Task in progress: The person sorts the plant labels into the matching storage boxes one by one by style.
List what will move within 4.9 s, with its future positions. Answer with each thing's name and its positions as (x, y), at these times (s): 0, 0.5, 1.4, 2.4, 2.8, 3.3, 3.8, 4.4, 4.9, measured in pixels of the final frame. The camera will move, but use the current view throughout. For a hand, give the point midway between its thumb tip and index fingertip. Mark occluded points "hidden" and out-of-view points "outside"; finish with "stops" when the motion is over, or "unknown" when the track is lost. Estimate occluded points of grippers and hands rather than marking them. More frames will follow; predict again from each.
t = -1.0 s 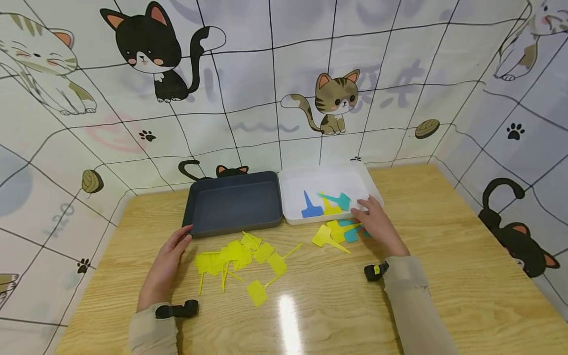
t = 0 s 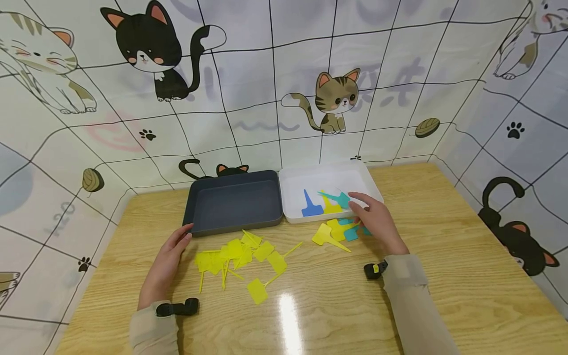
yellow T-shaped plant label: (327, 238) (327, 238) (322, 238) (325, 241) (335, 231) (332, 207) (323, 192) (314, 195) (316, 201)
right hand: (353, 200) (337, 223) (327, 234) (332, 232) (337, 218) (341, 201) (334, 195) (322, 202) (322, 203)

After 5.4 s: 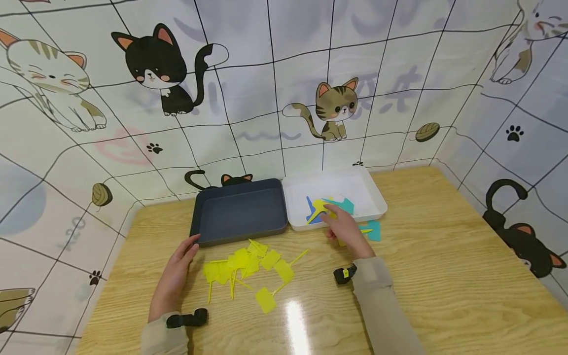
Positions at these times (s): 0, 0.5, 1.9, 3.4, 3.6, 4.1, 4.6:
yellow T-shaped plant label: (343, 242) (343, 242) (342, 235) (344, 246) (346, 248) (342, 248) (336, 226)
right hand: (326, 210) (334, 206) (349, 230) (346, 240) (347, 242) (345, 240) (343, 227)

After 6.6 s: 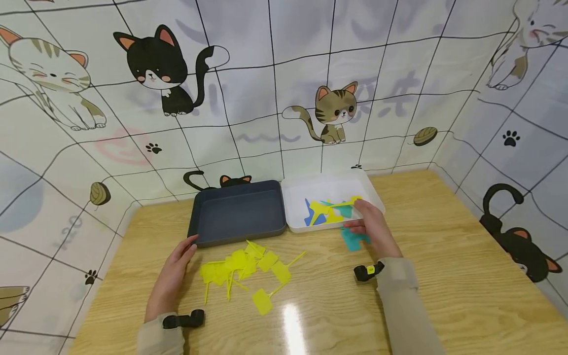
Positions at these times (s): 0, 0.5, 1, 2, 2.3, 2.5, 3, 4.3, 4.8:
teal T-shaped plant label: (353, 239) (353, 239) (353, 239) (353, 239) (353, 239) (350, 238) (351, 238) (348, 249) (342, 240)
right hand: (360, 202) (359, 201) (363, 199) (364, 218) (357, 230) (354, 233) (351, 237) (350, 241) (344, 229)

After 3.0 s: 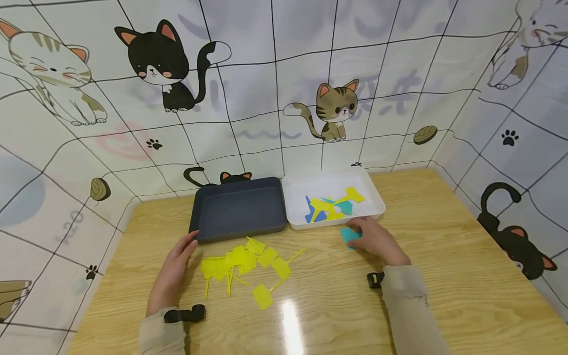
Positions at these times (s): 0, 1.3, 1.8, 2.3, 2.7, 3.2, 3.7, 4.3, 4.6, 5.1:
teal T-shaped plant label: (351, 236) (348, 246) (342, 236) (341, 214) (343, 205) (344, 199) (333, 196) (319, 200) (315, 205) (312, 208)
right hand: (351, 234) (349, 238) (344, 227) (351, 214) (355, 205) (353, 202) (342, 200) (329, 203) (323, 207) (319, 211)

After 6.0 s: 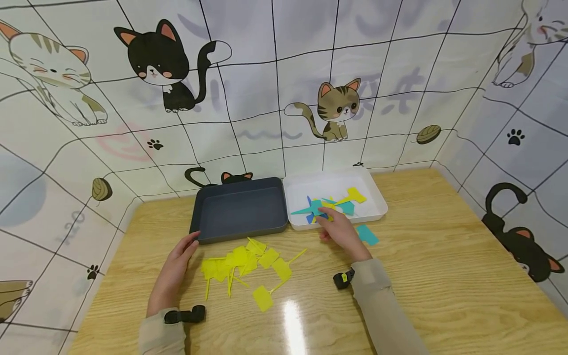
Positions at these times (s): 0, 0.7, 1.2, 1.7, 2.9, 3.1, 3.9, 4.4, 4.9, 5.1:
teal T-shaped plant label: (366, 236) (366, 236) (366, 236) (366, 236) (352, 242) (354, 246) (362, 252) (358, 256) (356, 244) (352, 234)
right hand: (321, 213) (327, 209) (334, 211) (336, 216) (363, 233) (361, 235) (364, 240) (359, 241) (360, 229) (362, 221)

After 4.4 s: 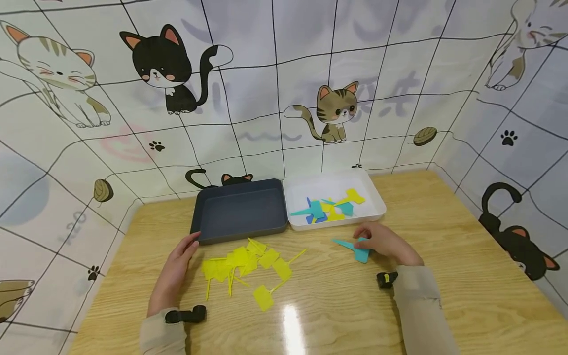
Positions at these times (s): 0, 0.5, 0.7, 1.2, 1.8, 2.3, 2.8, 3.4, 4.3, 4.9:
teal T-shaped plant label: (358, 248) (355, 237) (352, 226) (355, 201) (341, 206) (341, 203) (338, 204) (332, 203) stops
right hand: (358, 240) (360, 228) (361, 221) (364, 202) (352, 201) (350, 202) (347, 203) (342, 205) (340, 205) (373, 190)

